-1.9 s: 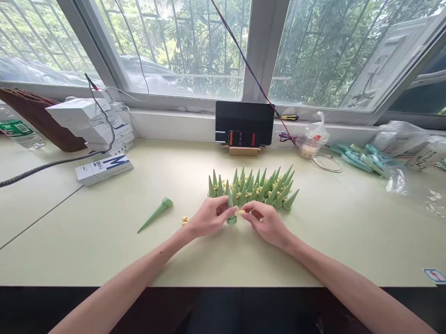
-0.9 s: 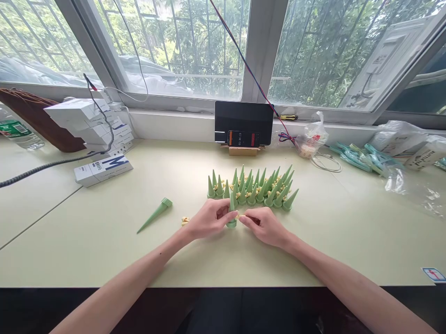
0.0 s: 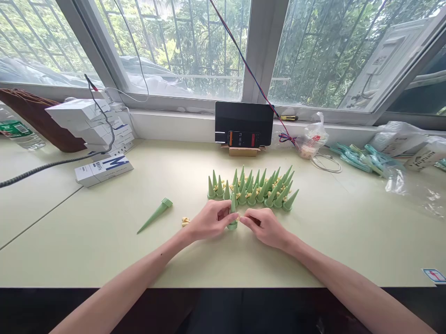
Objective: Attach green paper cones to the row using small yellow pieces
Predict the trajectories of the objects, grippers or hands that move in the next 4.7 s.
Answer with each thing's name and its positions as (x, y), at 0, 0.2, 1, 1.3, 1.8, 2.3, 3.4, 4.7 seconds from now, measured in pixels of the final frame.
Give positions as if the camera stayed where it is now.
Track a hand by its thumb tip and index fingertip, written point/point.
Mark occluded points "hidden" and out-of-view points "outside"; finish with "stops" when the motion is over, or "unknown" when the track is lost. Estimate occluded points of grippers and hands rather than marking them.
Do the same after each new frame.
green paper cone: (233, 213) (233, 214) (233, 214) (232, 212) (233, 213) (235, 215) (235, 213) (224, 206)
small yellow piece: (239, 218) (240, 218) (240, 219) (242, 216) (240, 220) (242, 219) (242, 220) (234, 209)
left hand: (238, 214)/(223, 219) (238, 215)/(224, 220) (237, 215)/(224, 221) (237, 213)/(223, 219) (237, 215)/(222, 219) (240, 217)/(229, 225) (237, 221)/(235, 222) (230, 209)/(226, 213)
right hand: (241, 218)/(253, 229) (242, 216)/(251, 230) (243, 217)/(252, 230) (240, 220)/(242, 221) (241, 221)/(250, 227) (243, 218)/(253, 230) (243, 223)/(250, 229) (242, 217)/(245, 220)

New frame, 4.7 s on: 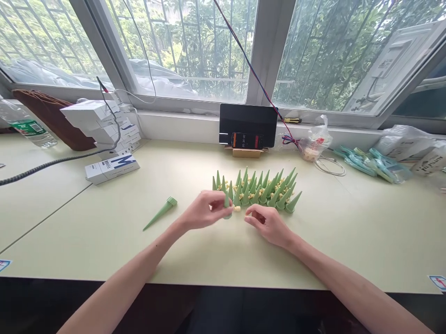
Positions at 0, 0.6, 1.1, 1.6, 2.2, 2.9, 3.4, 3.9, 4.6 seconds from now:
green paper cone: (227, 205) (205, 188) stops
green paper cone: (162, 212) (162, 212) (165, 209) (168, 205) (186, 194) (225, 212) (234, 208) (238, 212) (240, 211)
small yellow piece: (237, 209) (211, 188) (211, 189) (211, 189) (211, 189) hidden hidden hidden hidden
small yellow piece: (190, 219) (190, 219) (190, 219) (190, 219) hidden hidden hidden hidden (248, 211)
left hand: (233, 209)/(229, 213) (214, 186)/(205, 193) (201, 186)/(200, 172) (175, 208)/(175, 202) (195, 194)/(194, 186) (225, 214)/(231, 213) (234, 212)/(233, 213) (241, 214)/(239, 213) (240, 220)/(235, 221)
right hand: (245, 217)/(248, 220) (247, 214)/(254, 227) (248, 215)/(257, 228) (245, 218)/(255, 230) (192, 228)/(187, 224) (248, 220)/(238, 225) (246, 217)/(237, 220) (248, 215)/(242, 219) (249, 214)/(244, 213)

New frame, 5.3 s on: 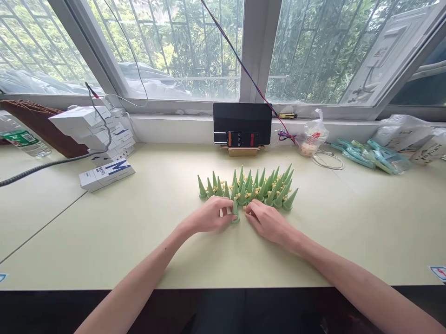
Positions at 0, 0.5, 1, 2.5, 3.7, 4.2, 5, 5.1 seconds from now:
green paper cone: (236, 212) (237, 211) (238, 210) (239, 210) (241, 209) (245, 214) (240, 216) (240, 216)
small yellow piece: (245, 209) (246, 210) (246, 208) (247, 212) (247, 209) (247, 212) (247, 220) (247, 220)
left hand: (237, 217)/(231, 220) (242, 217)/(234, 220) (243, 213)/(242, 215) (245, 214)/(241, 216) (242, 214)/(245, 212) (240, 214)/(248, 212) (247, 220)/(238, 225) (247, 220)/(239, 226)
right hand: (249, 213)/(249, 217) (249, 208)/(250, 212) (250, 207)/(249, 208) (250, 209)/(250, 209) (248, 203)/(253, 221) (247, 209)/(252, 223) (249, 219)/(260, 230) (249, 219)/(261, 229)

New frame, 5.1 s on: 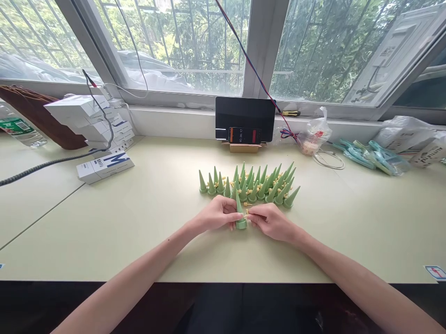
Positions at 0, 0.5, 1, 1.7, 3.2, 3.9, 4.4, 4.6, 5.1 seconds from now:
green paper cone: (240, 212) (240, 213) (242, 214) (251, 222) (245, 214) (244, 215) (243, 216) (241, 218) (238, 228)
small yellow piece: (246, 216) (246, 215) (249, 220) (254, 218) (250, 219) (250, 220) (250, 222) (249, 223) (246, 232)
left hand: (247, 217)/(238, 222) (246, 216)/(238, 222) (248, 222)/(242, 226) (247, 221)/(257, 219) (250, 219)/(239, 225) (251, 217)/(242, 224) (251, 220)/(244, 224) (250, 221)/(242, 226) (247, 222)/(231, 231)
right hand: (249, 215)/(261, 225) (248, 215)/(261, 226) (247, 216)/(259, 230) (251, 214)/(258, 224) (249, 213)/(264, 227) (250, 214)/(264, 229) (248, 216)/(261, 231) (246, 217)/(260, 231) (251, 206)/(248, 209)

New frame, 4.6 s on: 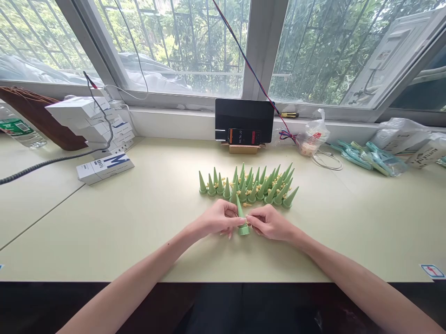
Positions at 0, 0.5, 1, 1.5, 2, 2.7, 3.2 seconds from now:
green paper cone: (241, 218) (238, 228) stops
left hand: (249, 222)/(241, 226) (246, 222)/(231, 231) (242, 205)/(228, 217) (237, 202)/(246, 202) (246, 211)/(251, 209) (247, 212)/(244, 216) (253, 240)/(243, 233)
right hand: (246, 218)/(259, 231) (250, 207)/(247, 209) (249, 209)/(243, 206) (250, 209)/(249, 211) (248, 211)/(247, 211) (252, 203)/(253, 207) (254, 201)/(256, 206)

